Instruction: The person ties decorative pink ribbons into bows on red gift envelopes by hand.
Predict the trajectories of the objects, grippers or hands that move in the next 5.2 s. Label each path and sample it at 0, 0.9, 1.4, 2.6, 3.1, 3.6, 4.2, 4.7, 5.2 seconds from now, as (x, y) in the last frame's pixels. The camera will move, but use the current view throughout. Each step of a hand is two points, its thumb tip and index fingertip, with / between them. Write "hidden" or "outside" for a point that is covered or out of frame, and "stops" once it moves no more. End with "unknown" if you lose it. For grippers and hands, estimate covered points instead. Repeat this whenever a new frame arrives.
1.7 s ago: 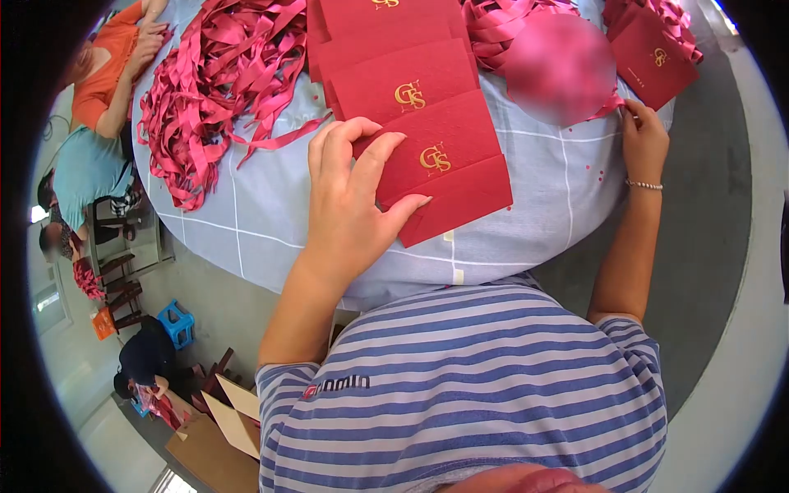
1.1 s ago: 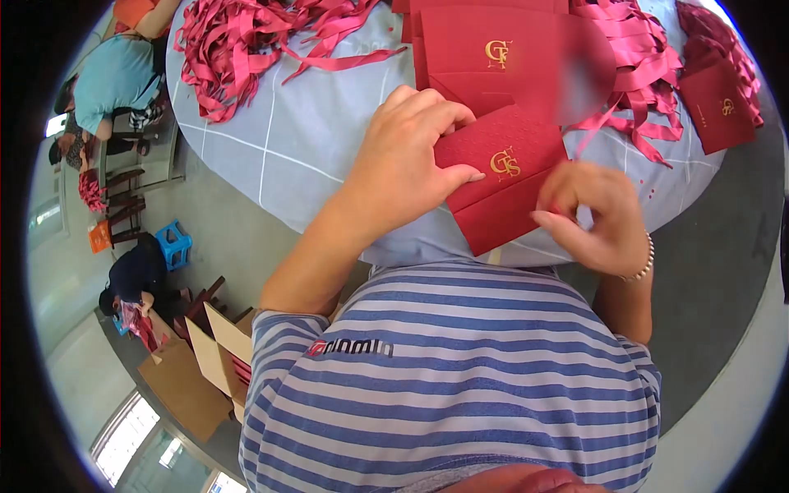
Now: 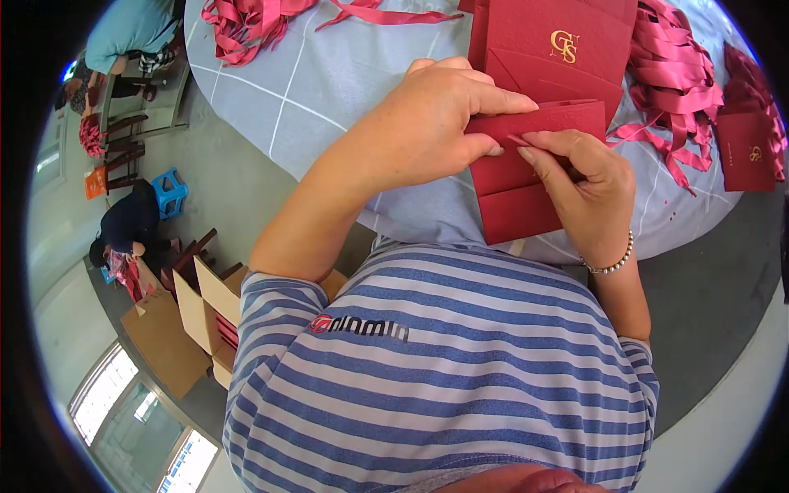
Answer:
red paper gift bag with gold logo: (533, 173) (533, 178) (545, 168) (514, 154) (519, 163) (524, 154) (514, 180) (518, 187) (525, 190)
pink satin ribbon: (620, 134) (600, 130) hidden (526, 140) (550, 148) (564, 202) (529, 186) (557, 130) (542, 198)
left hand: (486, 146)/(533, 107) (488, 148)/(531, 122) (502, 143)/(562, 81) (438, 126)/(465, 91) (523, 121)/(519, 88) (534, 123)/(543, 92) (540, 137)/(536, 123) (541, 138)/(540, 128) (540, 146)/(544, 135)
right hand: (527, 153)/(531, 140) (508, 151)/(516, 151) (541, 139)/(558, 121) (647, 69)/(645, 82) (626, 164)/(624, 151) (644, 151)/(654, 107) (572, 148)/(578, 140) (570, 144)/(573, 142) (573, 169)/(579, 143)

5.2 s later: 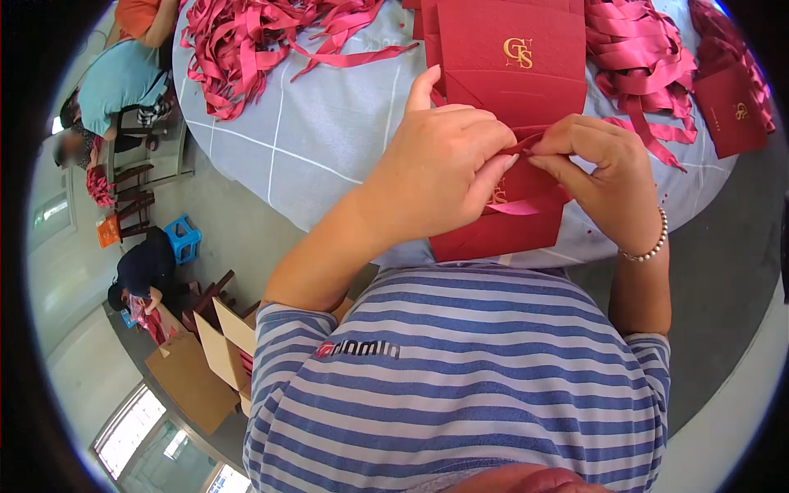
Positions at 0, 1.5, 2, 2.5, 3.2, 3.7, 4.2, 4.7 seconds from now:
red paper gift bag with gold logo: (503, 201) (554, 221) (584, 196) (499, 151) (487, 168) (489, 182) (490, 197) (484, 204)
pink satin ribbon: (515, 207) (519, 102) (504, 92) (397, 140) (418, 119) (397, 123) (379, 127) (379, 129)
pink satin ribbon: hidden hidden hidden (652, 143) (531, 123) (524, 128) (509, 143) (555, 126)
left hand: (502, 158)/(503, 147) (529, 235)/(540, 228) (533, 178)/(525, 162) (380, 85)/(375, 66) (434, 127)/(415, 89) (448, 169)/(451, 124) (450, 181)/(457, 143) (455, 174)/(459, 144)
right hand: (539, 173)/(540, 147) (477, 73)/(494, 92) (642, 138)/(579, 129) (660, 157)/(671, 144) (549, 188)/(538, 169) (530, 145)/(512, 119) (513, 152)/(507, 138) (488, 170)/(486, 160)

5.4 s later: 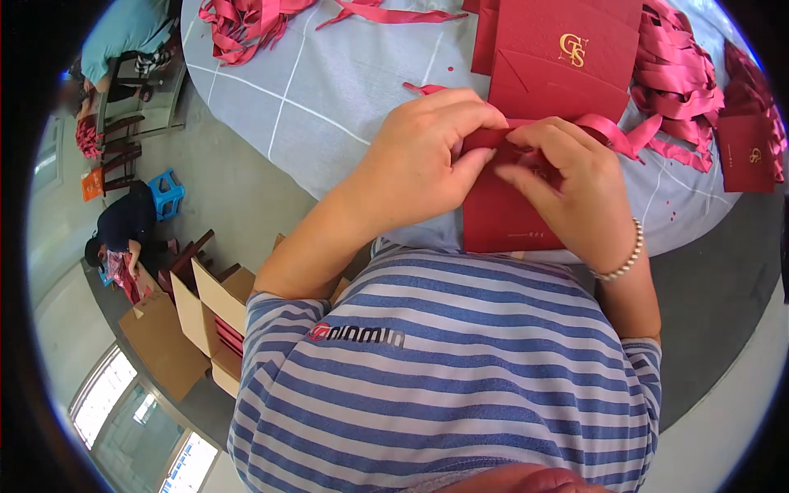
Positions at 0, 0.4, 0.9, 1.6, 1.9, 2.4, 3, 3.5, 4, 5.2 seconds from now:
red paper gift bag with gold logo: (518, 195) (530, 202) (544, 200) (519, 174) (512, 183) (511, 180) (506, 186) (501, 189) (497, 192) (508, 202)
pink satin ribbon: (428, 89) (489, 106) (504, 106) (486, 59) (468, 57) (425, 71) (416, 82) (408, 94) (408, 90) (411, 97)
pink satin ribbon: (604, 128) (539, 161) (572, 204) (556, 137) (564, 142) (593, 177) (590, 169) (529, 205) (526, 188) (530, 197)
left hand: (481, 151)/(503, 127) (506, 169)/(526, 149) (514, 173)/(532, 152) (488, 111)/(499, 86) (541, 129)/(553, 107) (530, 133)/(522, 111) (523, 163)/(529, 120) (521, 154)/(517, 122) (512, 149)/(508, 114) (512, 159)/(515, 136)
right hand: (510, 176)/(516, 148) (536, 164)/(540, 143) (531, 142)/(543, 147) (615, 177)/(617, 180) (587, 156)/(592, 147) (652, 215)/(660, 206) (678, 162)/(676, 135) (554, 165)/(557, 155) (551, 157)/(558, 148) (555, 159)/(566, 129)

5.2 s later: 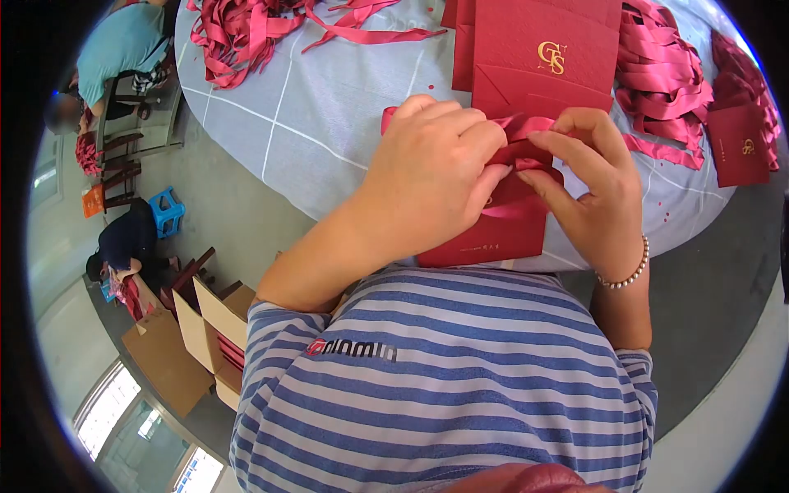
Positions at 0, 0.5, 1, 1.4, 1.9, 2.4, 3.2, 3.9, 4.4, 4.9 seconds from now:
red paper gift bag with gold logo: (489, 216) (512, 210) (520, 218) (527, 216) (533, 215) (588, 159) (736, 152) stops
red paper gift bag with gold logo: (546, 62) (546, 62) (546, 62) (546, 62) (546, 62) (546, 62) (544, 71) (546, 118) (547, 146) (550, 204)
pink satin ribbon: (390, 118) (405, 127) (418, 132) (413, 132) (432, 111) (574, 64) hidden hidden hidden hidden
pink satin ribbon: (512, 210) (525, 231) (535, 229) (556, 150) (548, 93) (635, 101) hidden hidden hidden hidden
pink satin ribbon: (660, 150) (660, 150) (660, 150) (660, 150) (660, 150) (660, 150) (660, 150) (656, 159) (660, 161) (675, 178)
left hand: (493, 173)/(494, 150) (502, 202)/(505, 193) (502, 209)/(518, 199) (506, 201)/(517, 191) (527, 193)/(531, 177) (583, 163)/(626, 115) (514, 103)/(516, 20) (501, 102)/(511, 37) (503, 130)/(513, 73) (502, 182)/(525, 144)
right hand: (536, 170)/(544, 139) (543, 190)/(549, 171) (537, 183)/(537, 178) (553, 101)/(545, 120) (534, 58)/(539, 59) (624, 202)/(642, 200) (725, 166)/(730, 167) (625, 177)/(629, 154) (634, 148)/(639, 144) (574, 158)/(581, 152)

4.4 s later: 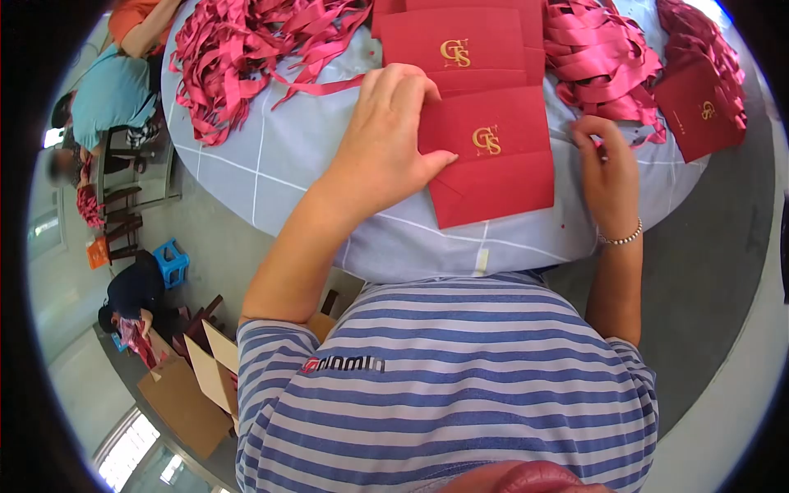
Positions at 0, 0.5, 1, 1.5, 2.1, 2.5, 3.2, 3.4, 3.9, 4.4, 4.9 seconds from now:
red paper gift bag with gold logo: (487, 155) (494, 208) (482, 205) (477, 205) (469, 206) (469, 206) (479, 217) (491, 217) (485, 201) (476, 189) (484, 195)
pink satin ribbon: (607, 142) (605, 152) (577, 159) (566, 166) (556, 165) (562, 166) (494, 191) (520, 215) (482, 200) (498, 214) (513, 208)
left hand: (442, 150)/(435, 99) (446, 196)/(456, 158) (441, 190)/(443, 156) (441, 191)/(443, 157) (433, 184)/(440, 159) (435, 184)/(441, 161) (450, 199)/(458, 185) (454, 199)/(465, 190) (432, 185)/(438, 157) (458, 139)/(457, 119) (478, 158)/(473, 137)
right hand: (578, 137)/(581, 131) (505, 160)/(509, 154) (508, 178)/(506, 163) (471, 180)/(473, 171) (459, 176)/(463, 166) (459, 178)/(462, 171) (483, 193)/(493, 180) (485, 172)/(492, 167) (506, 45)/(495, 42) (548, 177)/(559, 203) (555, 166)/(572, 192)

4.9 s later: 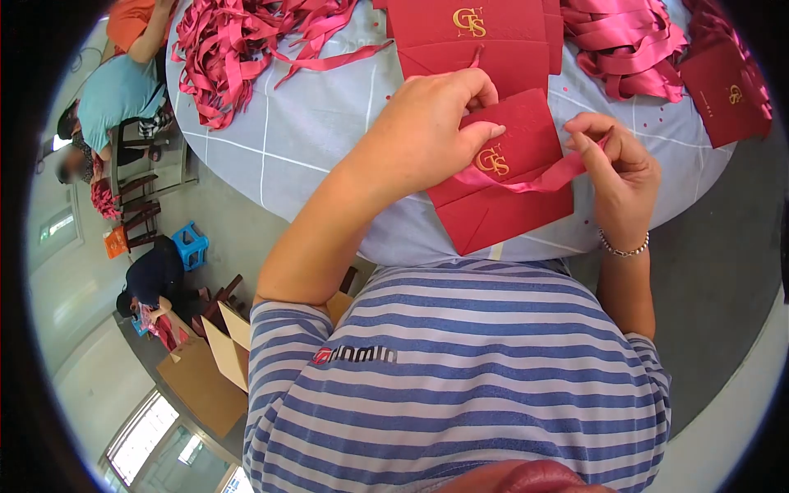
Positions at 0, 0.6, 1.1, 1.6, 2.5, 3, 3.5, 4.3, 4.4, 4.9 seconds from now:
red paper gift bag with gold logo: (499, 170) (496, 171) (498, 179) (501, 182) (518, 161) (528, 190) (525, 191) (502, 199) (507, 199) (474, 113)
pink satin ribbon: (530, 185) (525, 179) (506, 172) (515, 173) (521, 176) (546, 205) (526, 92) (512, 61) (519, 58) (364, 103)
left hand: (492, 130)/(486, 107) (485, 130)/(491, 111) (493, 136)/(496, 115) (504, 133)/(497, 118) (493, 135)/(494, 117) (486, 188)/(504, 174) (478, 192)/(497, 173) (496, 153)/(501, 150) (488, 178)/(500, 154) (373, 47)/(392, 38)
right hand: (577, 140)/(596, 170) (555, 140)/(548, 128) (534, 141)/(544, 136) (534, 133)/(541, 132) (570, 108)/(583, 91) (558, 167)/(573, 159) (525, 38)/(524, 53) (534, 18)/(516, 40) (559, 18)/(527, 34) (630, 77)/(628, 73)

